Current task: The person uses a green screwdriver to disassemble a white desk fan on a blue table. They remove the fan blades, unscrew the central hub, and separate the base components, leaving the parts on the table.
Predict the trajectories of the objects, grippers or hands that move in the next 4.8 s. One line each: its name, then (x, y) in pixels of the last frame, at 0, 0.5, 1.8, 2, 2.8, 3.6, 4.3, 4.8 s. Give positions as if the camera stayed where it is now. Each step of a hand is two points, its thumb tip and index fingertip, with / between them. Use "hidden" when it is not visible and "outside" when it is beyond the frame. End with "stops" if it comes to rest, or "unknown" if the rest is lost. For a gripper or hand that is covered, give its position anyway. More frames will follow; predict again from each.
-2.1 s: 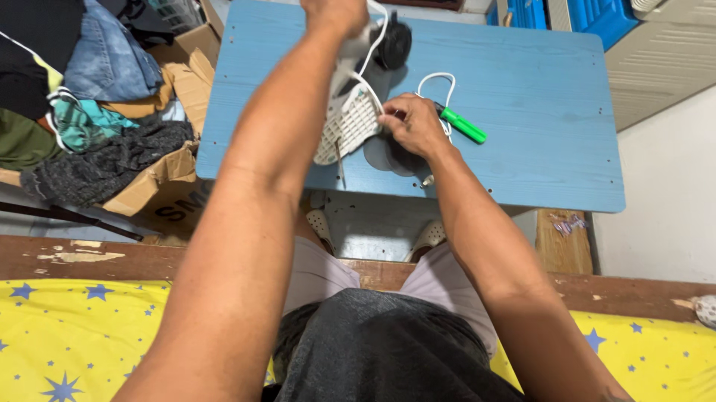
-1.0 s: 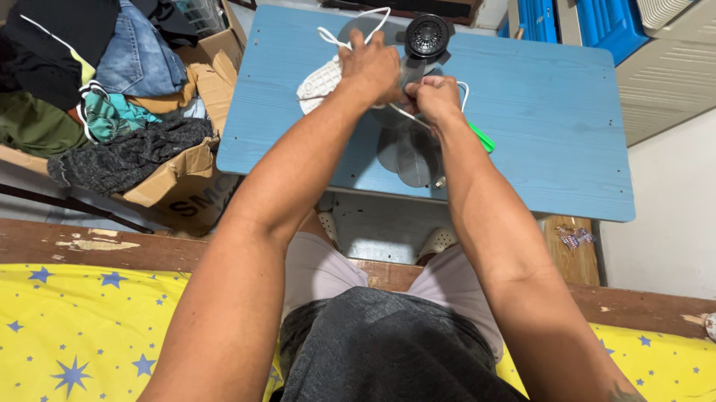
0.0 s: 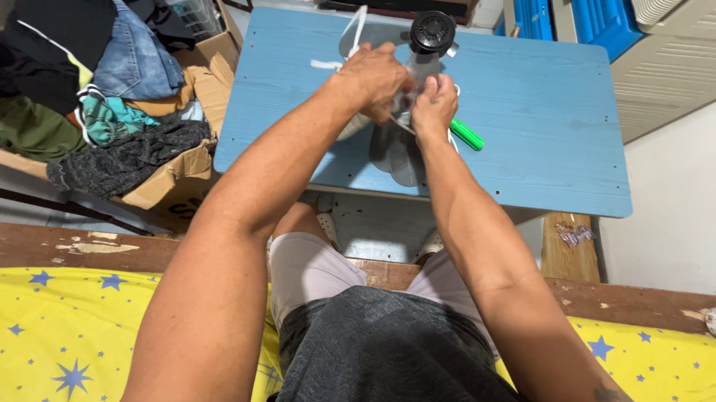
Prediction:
white clip-on desk fan: (386, 73) (388, 103) (374, 97) (377, 106) (363, 77) (385, 56) (390, 69) (398, 78)
translucent gray fan blade: (416, 78) (433, 78) (422, 88) (415, 92) stops
translucent gray fan blade: (375, 36) (351, 61) hidden hidden (330, 98) (340, 90) (327, 128) (318, 128)
left hand: (381, 111)/(393, 96) (441, 47)/(406, 1) (399, 46)/(371, 34) (395, 37)/(361, 34) (326, 13)/(297, 40) (321, 22)/(322, 54) (329, 31)/(330, 57) (362, 52)/(337, 63)
right hand: (433, 74)/(432, 76) (429, 73)/(423, 78) (424, 95)/(427, 94) (411, 85)/(422, 77) (396, 75)/(404, 51) (366, 98)/(374, 63) (350, 98)/(354, 102) (347, 93)/(355, 106)

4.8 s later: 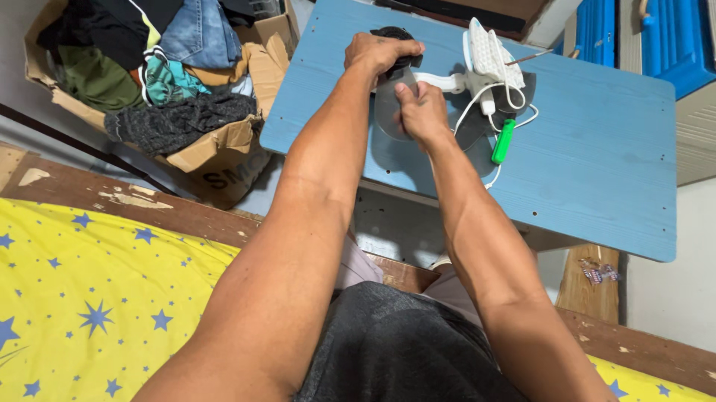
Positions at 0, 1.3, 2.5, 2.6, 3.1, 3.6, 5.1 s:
white clip-on desk fan: (450, 78) (430, 63) (444, 54) (441, 48) (436, 43) (427, 36) (415, 10)
translucent gray fan blade: (394, 108) (426, 115) stops
translucent gray fan blade: (471, 131) (471, 131) (471, 131) (471, 131) (464, 126) (472, 115) (472, 115)
translucent gray fan blade: hidden hidden hidden hidden (495, 100) (517, 84) (451, 88)
left hand: (420, 48)/(391, 56) (383, 59)/(352, 36) (433, 54)/(437, 38) (426, 46)/(424, 35) (410, 30)/(407, 30) (397, 25)/(399, 16) (393, 18)/outside
right hand: (399, 85)/(403, 100) (434, 114)/(433, 113) (480, 124)/(497, 117) (453, 124)/(468, 121) (435, 126)/(442, 113) (531, 64)/(520, 65) (488, 67)/(497, 58)

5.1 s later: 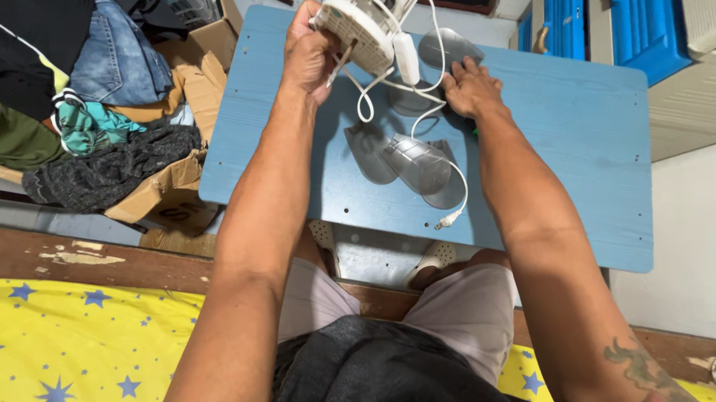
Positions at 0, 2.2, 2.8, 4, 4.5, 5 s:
white clip-on desk fan: (358, 31) (326, 57) (382, 58) (388, 86) (385, 88) (365, 83)
left hand: (336, 41)/(328, 20) (317, 62)/(307, 49) (298, 94)/(292, 87) (341, 93)/(313, 129) (362, 25)/(355, 71) (384, 51)/(375, 45)
right hand: (446, 76)/(455, 64) (342, 46)/(353, 23) (391, 97)/(385, 81) (397, 126)/(388, 112) (393, 140)/(378, 121) (383, 147)/(370, 118)

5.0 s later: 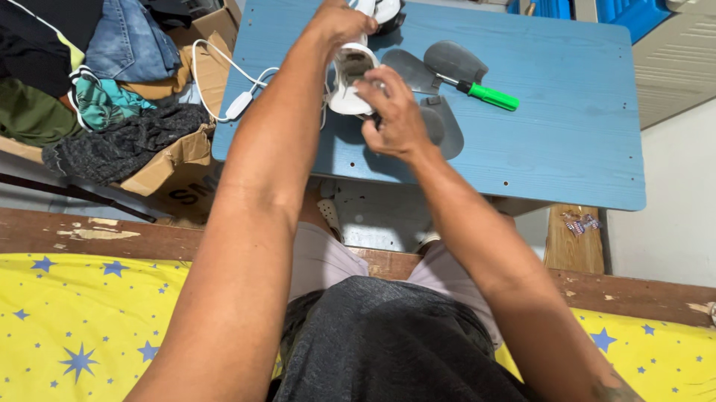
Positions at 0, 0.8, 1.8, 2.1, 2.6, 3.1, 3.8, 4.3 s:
white clip-on desk fan: (358, 58) (341, 65) (352, 64) (364, 61) (373, 53) (348, 56) (353, 46) (350, 50)
green-handled screwdriver: (488, 95) (473, 91) (417, 91) (447, 94) (454, 94) (441, 99) (422, 77) (418, 72)
translucent gray fan blade: (447, 132) (447, 132) (479, 132) (504, 139) (500, 148) stops
translucent gray fan blade: (409, 70) (409, 70) (412, 69) (442, 71) hidden hidden (475, 107) (475, 107)
left hand: (376, 27)/(368, 23) (359, 33)/(353, 30) (373, 39)/(364, 22) (386, 47)/(382, 29) (380, 62)/(381, 46) (339, 69)/(331, 60) (375, 39)/(364, 33) (383, 36)/(360, 37)
right hand: (377, 120)/(363, 90) (470, 103)/(480, 92) (409, 98)/(430, 78) (433, 97)/(456, 85) (443, 100)/(463, 86) (444, 110)/(442, 92) (419, 86)/(423, 63) (415, 79)/(418, 63)

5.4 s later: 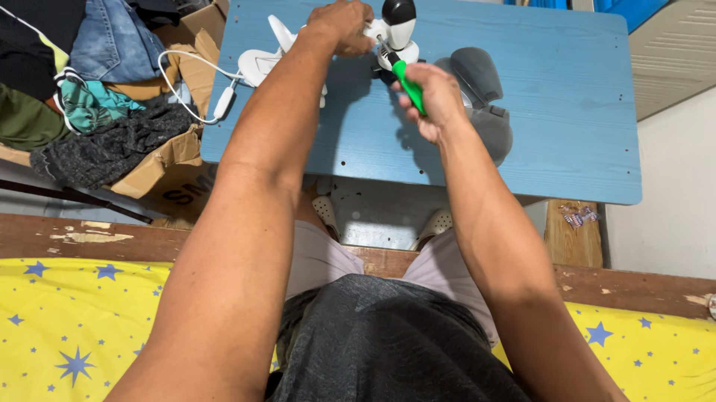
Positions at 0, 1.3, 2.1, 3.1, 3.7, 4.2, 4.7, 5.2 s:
left hand: (365, 45)/(365, 26) (372, 44)/(367, 20) (372, 43)/(365, 23) (370, 26)/(371, 26) (369, 29)/(376, 27) stops
right hand: (406, 75)/(401, 70) (407, 82)/(413, 68) (411, 79)/(416, 68) (411, 82)/(411, 66) (412, 87)/(413, 72) (412, 86)/(411, 81) (411, 87)/(413, 79) (413, 82)/(418, 66)

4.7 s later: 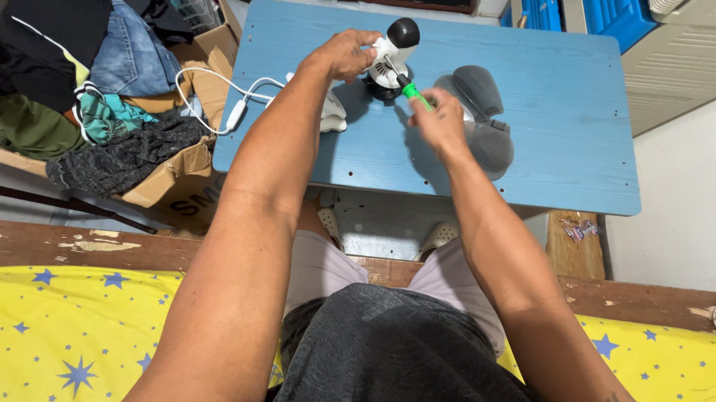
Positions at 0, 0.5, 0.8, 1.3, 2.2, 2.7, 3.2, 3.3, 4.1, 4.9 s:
white clip-on desk fan: (356, 67) (353, 68) (353, 67) (352, 65) (352, 66) (354, 66) (356, 66) (356, 67) (338, 76) (338, 71)
green-handled screwdriver: (412, 93) (415, 91) (417, 91) (412, 92) (412, 89) (415, 91) (409, 89) (416, 92) (384, 104) (406, 97)
left hand: (376, 52)/(382, 35) (376, 50)/(378, 39) (375, 51)/(373, 39) (369, 58)/(374, 45) (372, 59)/(373, 48) (365, 67)/(369, 43) (363, 75)/(369, 43) (363, 75)/(371, 44) (320, 87)/(331, 71) (334, 80)/(330, 72)
right hand: (416, 102)/(418, 95) (418, 98)/(423, 83) (420, 97)/(422, 81) (419, 100)/(419, 98) (420, 92)/(419, 91) (417, 99)/(421, 92) (414, 99)/(419, 95) (416, 100)/(421, 88) (387, 110)/(386, 99) (407, 109)/(408, 106)

